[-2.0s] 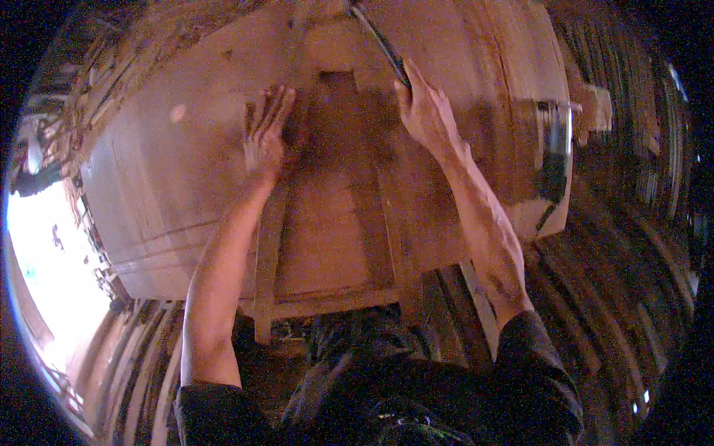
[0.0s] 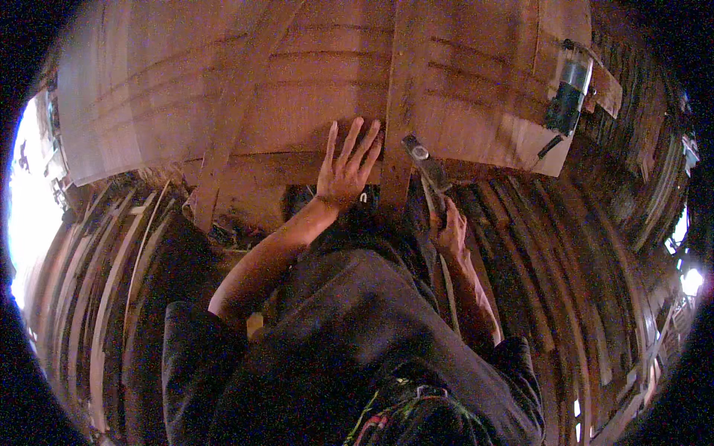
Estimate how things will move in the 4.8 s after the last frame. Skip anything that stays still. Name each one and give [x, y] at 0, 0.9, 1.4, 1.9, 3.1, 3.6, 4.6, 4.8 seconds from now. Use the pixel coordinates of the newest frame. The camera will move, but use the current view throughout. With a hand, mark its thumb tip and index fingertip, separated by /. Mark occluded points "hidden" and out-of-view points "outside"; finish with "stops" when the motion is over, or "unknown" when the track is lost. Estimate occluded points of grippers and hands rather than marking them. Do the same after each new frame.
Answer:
metal hammer with dark handle: [430, 184] [424, 173] [466, 10] outside [277, 17] outside stops
teal electric trim router: [569, 95] [569, 95] [569, 95] [569, 95] [569, 95] [569, 95] [559, 90] [577, 109]
left hand: [365, 164]/[379, 139] [359, 156]/[369, 133] [349, 162]/[358, 136] [360, 162]/[372, 137] [377, 166]/[387, 138] [363, 167]/[372, 145] [343, 150]/[357, 130] [358, 146]/[376, 124]
right hand: [431, 212]/[442, 193] [428, 203]/[442, 185] [443, 70]/[463, 60] [423, 35]/[431, 38] [344, 61]/[359, 44] [220, 25]/outside [561, 63]/[554, 57] [582, 85]/[577, 79]

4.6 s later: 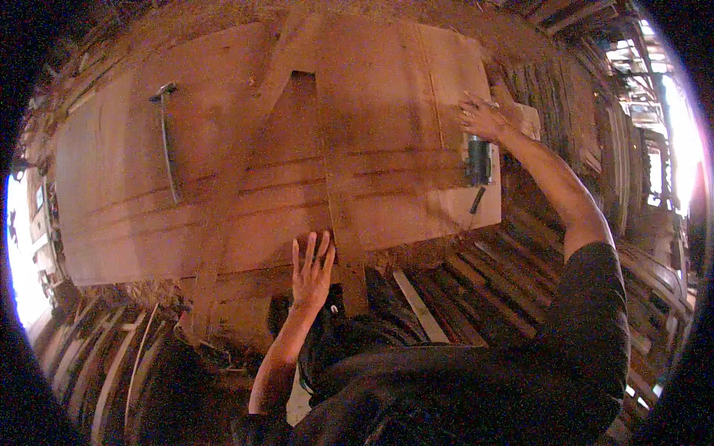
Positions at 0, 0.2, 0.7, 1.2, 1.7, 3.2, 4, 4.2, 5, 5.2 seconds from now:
teal electric trim router: [480, 151] [499, 157] [479, 235] [465, 273] [467, 255] [448, 106] [443, 85] [440, 87] [460, 95] [464, 97]
pale power cord: hidden hidden hidden hidden hidden [232, 130] [271, 127] [271, 135] [282, 140] [283, 139]
left hand: [323, 265]/[330, 246] [334, 259]/[344, 238] [395, 264]/[400, 227] [416, 282]/[448, 269] [429, 268]/[454, 241] [224, 108]/[244, 121] [289, 63]/[294, 46] [288, 64]/[292, 46] [301, 60]/[304, 40] [302, 59]/[305, 41]
right hand: [473, 128]/[467, 125] [496, 136]/[491, 133] [501, 238]/[496, 205] [475, 279]/[494, 244] [466, 262]/[490, 233] [417, 117]/[438, 108] [406, 100]/[429, 90] [405, 99]/[420, 90] [423, 101]/[428, 88] [425, 100]/[429, 88]

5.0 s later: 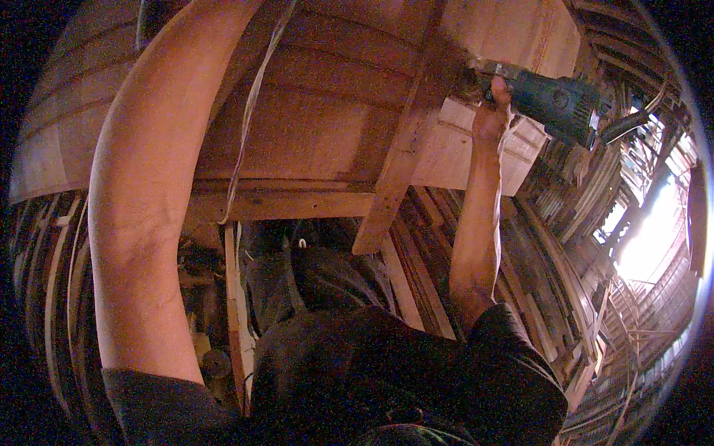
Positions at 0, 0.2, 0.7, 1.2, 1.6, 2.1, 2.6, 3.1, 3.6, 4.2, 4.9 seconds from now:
teal electric trim router: [540, 103] [541, 106] [526, 120] [502, 112] [495, 105] [488, 94] [493, 76] [504, 52] [526, 40] [547, 13] outside
pale power cord: [273, 39] [275, 38] outside outside outside outside outside hidden hidden hidden hidden
right hand: [498, 79]/[505, 63] [501, 79]/[506, 63] [486, 96]/[495, 79] [468, 94]/[481, 80] [456, 89]/[472, 76] [445, 76]/[462, 66] [452, 62]/[472, 55] [483, 45]/[490, 27] [497, 24]/[518, 22] outside outside

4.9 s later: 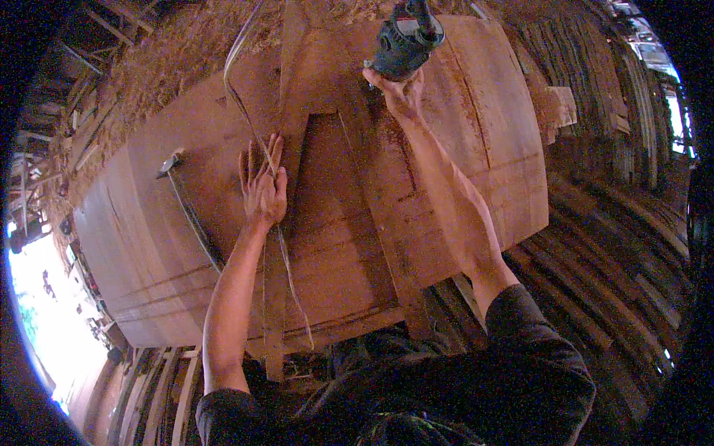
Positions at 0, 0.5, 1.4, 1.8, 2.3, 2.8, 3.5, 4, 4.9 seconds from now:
teal electric trim router: [403, 45] [382, 28] [381, 6] outside outside outside outside outside [447, 217]
pale power cord: [240, 108] [229, 107] [238, 112] [242, 115] [227, 120] [214, 107] hidden hidden [252, 179]
left hand: [279, 168]/[277, 137] [274, 172]/[271, 142] [282, 180]/[278, 153] [280, 175]/[277, 142] [267, 180]/[263, 148] [272, 177]/[266, 148] unknown
right hand: [364, 74]/[378, 56] [346, 58]/[369, 32] [347, 36]/[366, 11] [345, 19]/[360, 4] [333, 15]/outside [327, 16]/outside [314, 14]/outside [325, 0]/outside [420, 235]/[446, 200]

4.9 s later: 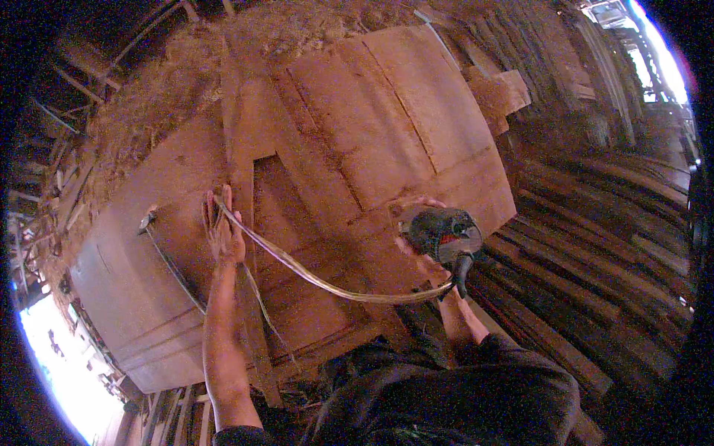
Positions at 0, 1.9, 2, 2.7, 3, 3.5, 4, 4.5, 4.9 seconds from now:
teal electric trim router: [437, 232] [469, 183] [475, 179] [461, 189] [458, 205] [444, 197] [424, 172] [416, 156] [401, 162]
pale power cord: [238, 225] [297, 295] [297, 295] [298, 295] [298, 295] [255, 202] [255, 198] [264, 197] [258, 192]
left hand: [238, 211]/[226, 186] [272, 206]/[258, 184] [272, 204]/[258, 182] unknown
right hand: [413, 255]/[433, 214] [440, 201]/[440, 173] [448, 198]/[446, 172] [425, 207]/[432, 171] [424, 218]/[425, 180] [400, 212]/[407, 182] [389, 199]/[395, 176] [378, 182]/[384, 165] [368, 192]/[380, 170]

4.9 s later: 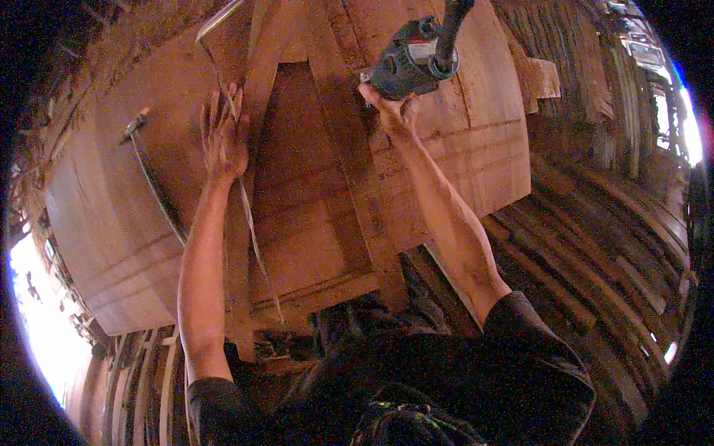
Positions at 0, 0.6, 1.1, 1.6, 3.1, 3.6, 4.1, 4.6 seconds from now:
teal electric trim router: [406, 64] [402, 66] [400, 55] [399, 22] outside outside outside outside
pale power cord: [219, 76] [219, 87] [217, 90] [223, 97] hidden [247, 111] stops
left hand: [244, 114]/[238, 87] [248, 126]/[243, 100] [251, 131]/[243, 103] [255, 139]/[245, 110] unknown
right hand: [356, 90]/[377, 69] [359, 93]/[382, 68] [359, 82]/[376, 66] [358, 50]/[372, 35] outside outside outside outside

